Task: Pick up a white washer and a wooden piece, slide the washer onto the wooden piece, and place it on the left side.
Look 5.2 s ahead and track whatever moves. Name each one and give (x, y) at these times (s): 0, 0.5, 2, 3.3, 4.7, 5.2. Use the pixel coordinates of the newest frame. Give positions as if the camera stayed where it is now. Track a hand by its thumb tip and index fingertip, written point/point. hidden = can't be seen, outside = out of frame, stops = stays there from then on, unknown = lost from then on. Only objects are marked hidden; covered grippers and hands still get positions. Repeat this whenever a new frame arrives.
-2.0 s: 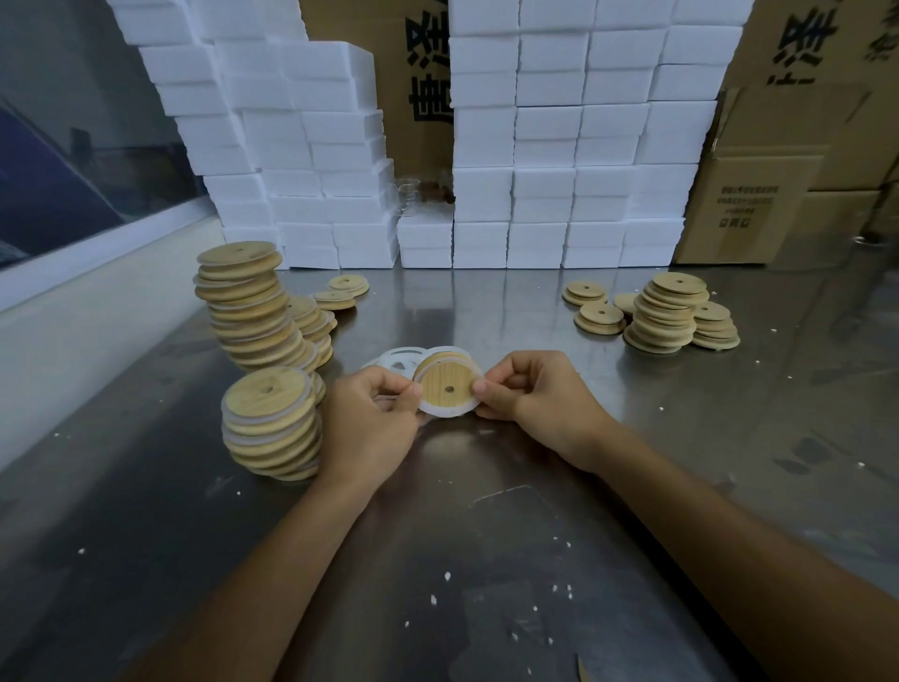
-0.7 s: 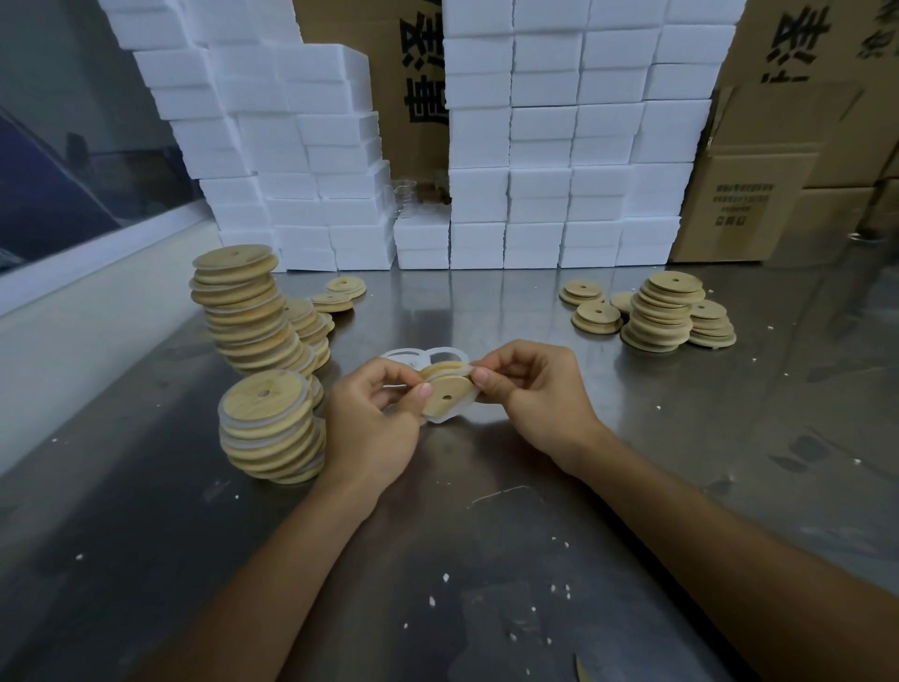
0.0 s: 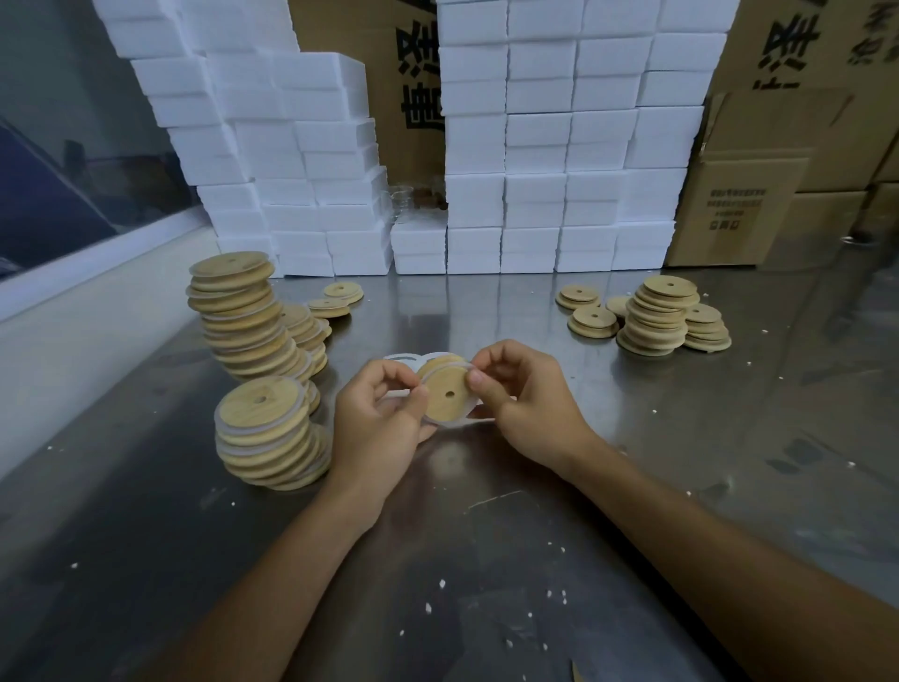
round wooden lid with hole: (448, 392) (440, 392) (449, 386) (434, 377) (242, 378) (249, 393)
white ring washer: (448, 395) (440, 394) (449, 388) (434, 382) (244, 381) (249, 396)
left hand: (424, 390)/(418, 389) (425, 374)/(417, 374) (428, 377)/(429, 369) (406, 368)/(405, 376) unknown
right hand: (468, 374)/(471, 375) (459, 371)/(459, 368) (475, 362)/(477, 372) (420, 413)/(444, 346) (223, 403)/(261, 352) (424, 346)/(427, 357)

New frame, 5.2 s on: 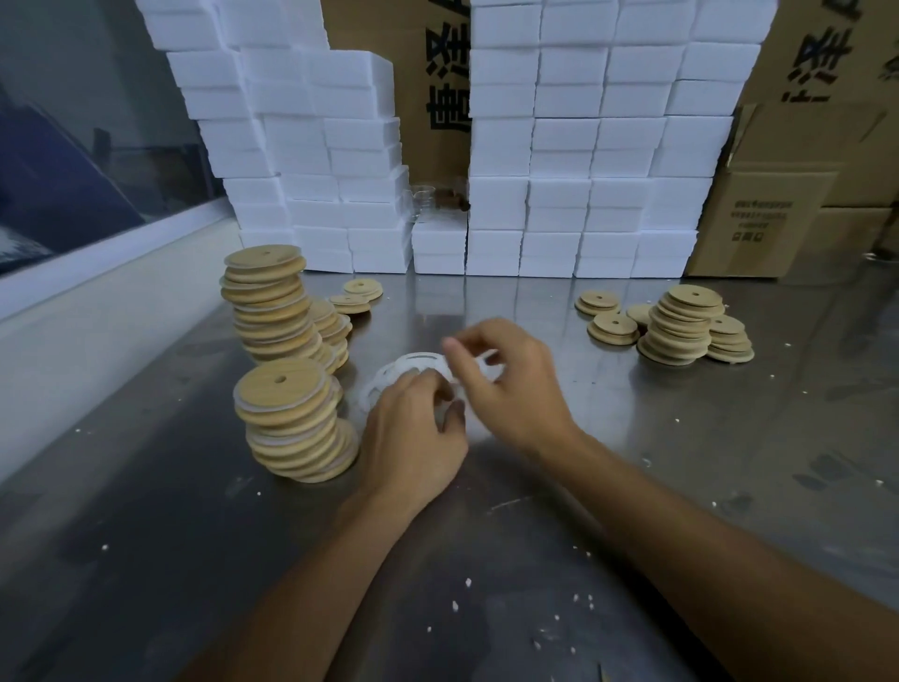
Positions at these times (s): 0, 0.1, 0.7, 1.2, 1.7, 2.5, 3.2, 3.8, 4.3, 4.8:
round wooden lid with hole: (615, 326) (615, 326) (607, 328) (601, 329) (575, 364) (485, 384) (468, 399) (472, 396) (482, 398) (476, 401)
white ring washer: hidden hidden (435, 409) (437, 405) (444, 384) (477, 399) (465, 401) (470, 402) stops
left hand: (445, 406)/(441, 394) (453, 410)/(440, 387) (472, 414)/(446, 421) (450, 392)/(446, 413) (440, 391)/(452, 371) (456, 377)/(461, 382) (439, 382)/(444, 383) (436, 395)/(442, 400) (460, 392)/(462, 393) (456, 394)/(455, 394)
right hand: (451, 345)/(454, 356) (508, 340)/(503, 350) (563, 336)/(594, 319) (570, 336)/(595, 327) (543, 362)/(584, 349) (506, 355)/(488, 368) (483, 378)/(485, 382) (497, 388)/(505, 397) (500, 378)/(493, 377) (498, 377)/(499, 384)

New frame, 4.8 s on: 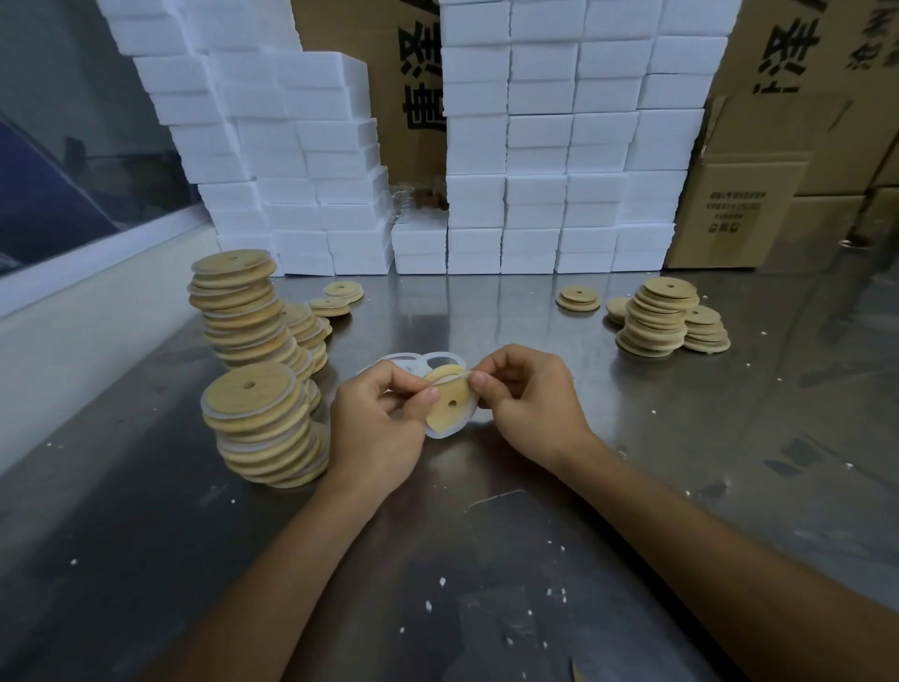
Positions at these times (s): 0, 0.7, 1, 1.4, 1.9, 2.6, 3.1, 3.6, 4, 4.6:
round wooden lid with hole: (449, 399) (453, 397) (450, 396) (451, 395) (447, 380) (460, 385) (457, 387) (452, 384) stops
white ring washer: (449, 405) (451, 402) (449, 402) (450, 400) (454, 394) (459, 385) (455, 387) (452, 386) (449, 388) (448, 381)
left hand: (432, 394)/(429, 394) (431, 394)/(429, 388) (430, 393)/(433, 386) (431, 395)/(435, 391) (441, 384)/(441, 388) (441, 380)/(434, 385) (439, 389)/(437, 379) (436, 377)/(438, 379) (424, 379)/(424, 380) (417, 362)/(419, 367)
right hand: (475, 375)/(474, 382) (477, 375)/(477, 379) (478, 374)/(476, 383) (475, 375)/(476, 384) (465, 379)/(456, 372) (475, 358)/(471, 354) (477, 361)/(474, 367) stops

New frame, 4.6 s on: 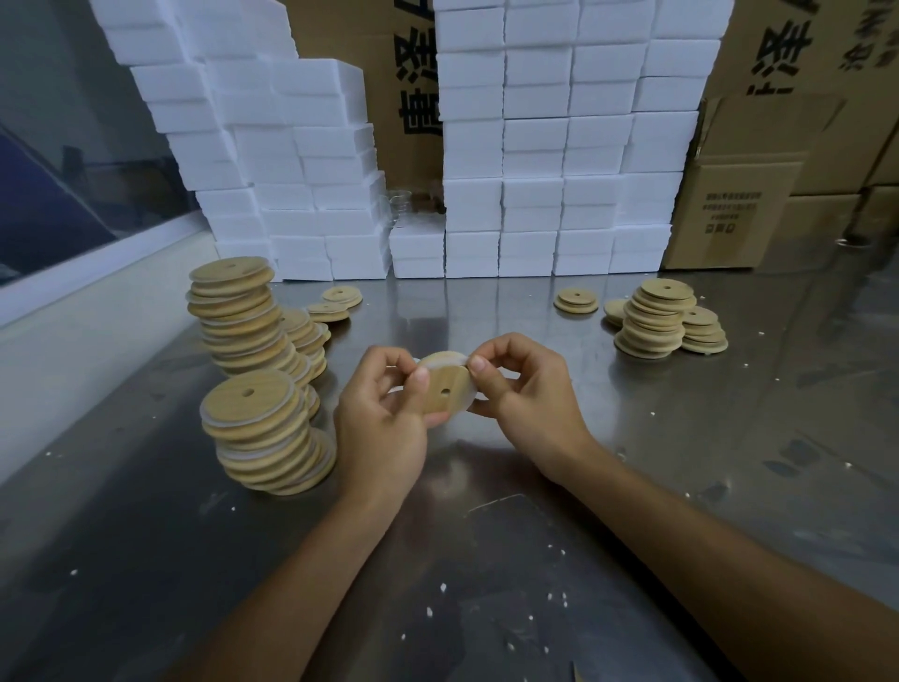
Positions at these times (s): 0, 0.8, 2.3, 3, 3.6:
left hand: (416, 368)/(418, 373) (429, 392)/(428, 397) (442, 396)/(428, 395) (430, 395)/(416, 390) (428, 381)/(425, 382)
right hand: (475, 363)/(473, 369) (480, 374)/(472, 375) (474, 363)/(468, 367) (475, 372)/(468, 371) (462, 384)/(462, 387)

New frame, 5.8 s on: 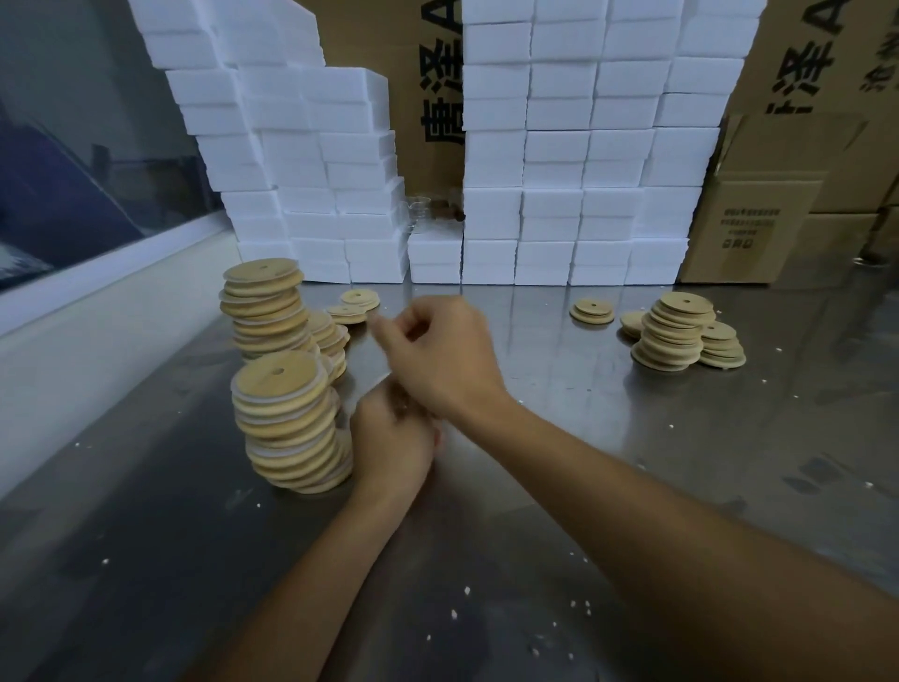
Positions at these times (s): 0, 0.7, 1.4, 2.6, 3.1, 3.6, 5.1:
round wooden lid with hole: (685, 304) (687, 304) (667, 310) (488, 401) (482, 408) stops
left hand: (411, 400)/(429, 403) (429, 417)/(419, 391) (405, 416)/(419, 390) (454, 386)/(445, 371) (458, 388)/(459, 385) (445, 386)/(443, 391) (437, 391)/(447, 393)
right hand: (372, 316)/(393, 351) (653, 330)/(681, 299) (665, 322)/(679, 304) (489, 371)/(488, 395) (489, 376)/(486, 381) (494, 382)/(496, 391) (492, 392)/(496, 398)

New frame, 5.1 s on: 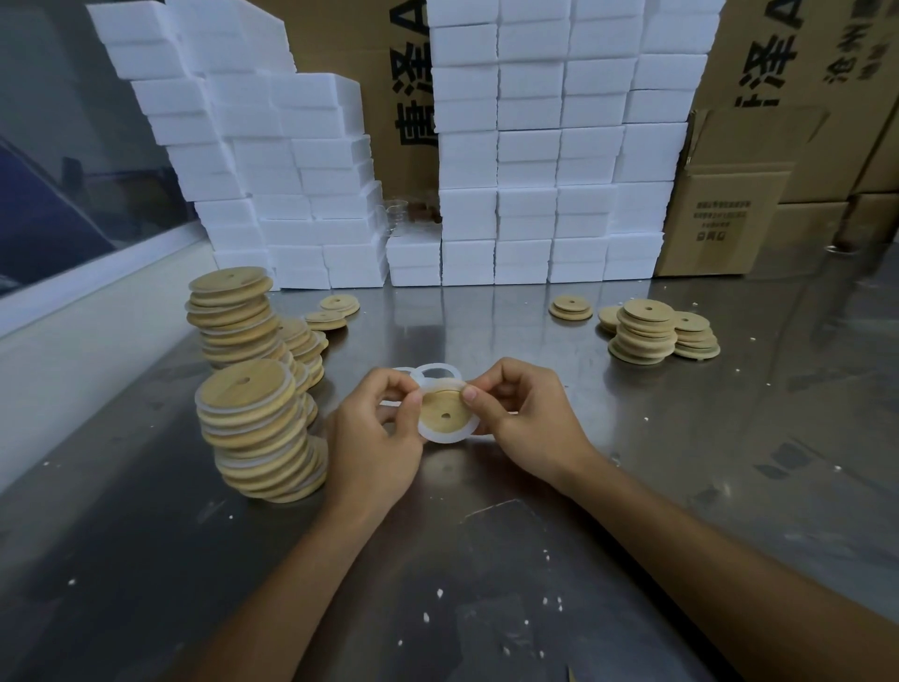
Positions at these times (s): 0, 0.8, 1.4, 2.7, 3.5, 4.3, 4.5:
right hand: (466, 392)/(470, 398) (464, 391)/(469, 399) (464, 394)/(467, 398) (473, 397)/(478, 405) (469, 396)/(465, 396) (472, 380)/(474, 385) (474, 375)/(476, 384)

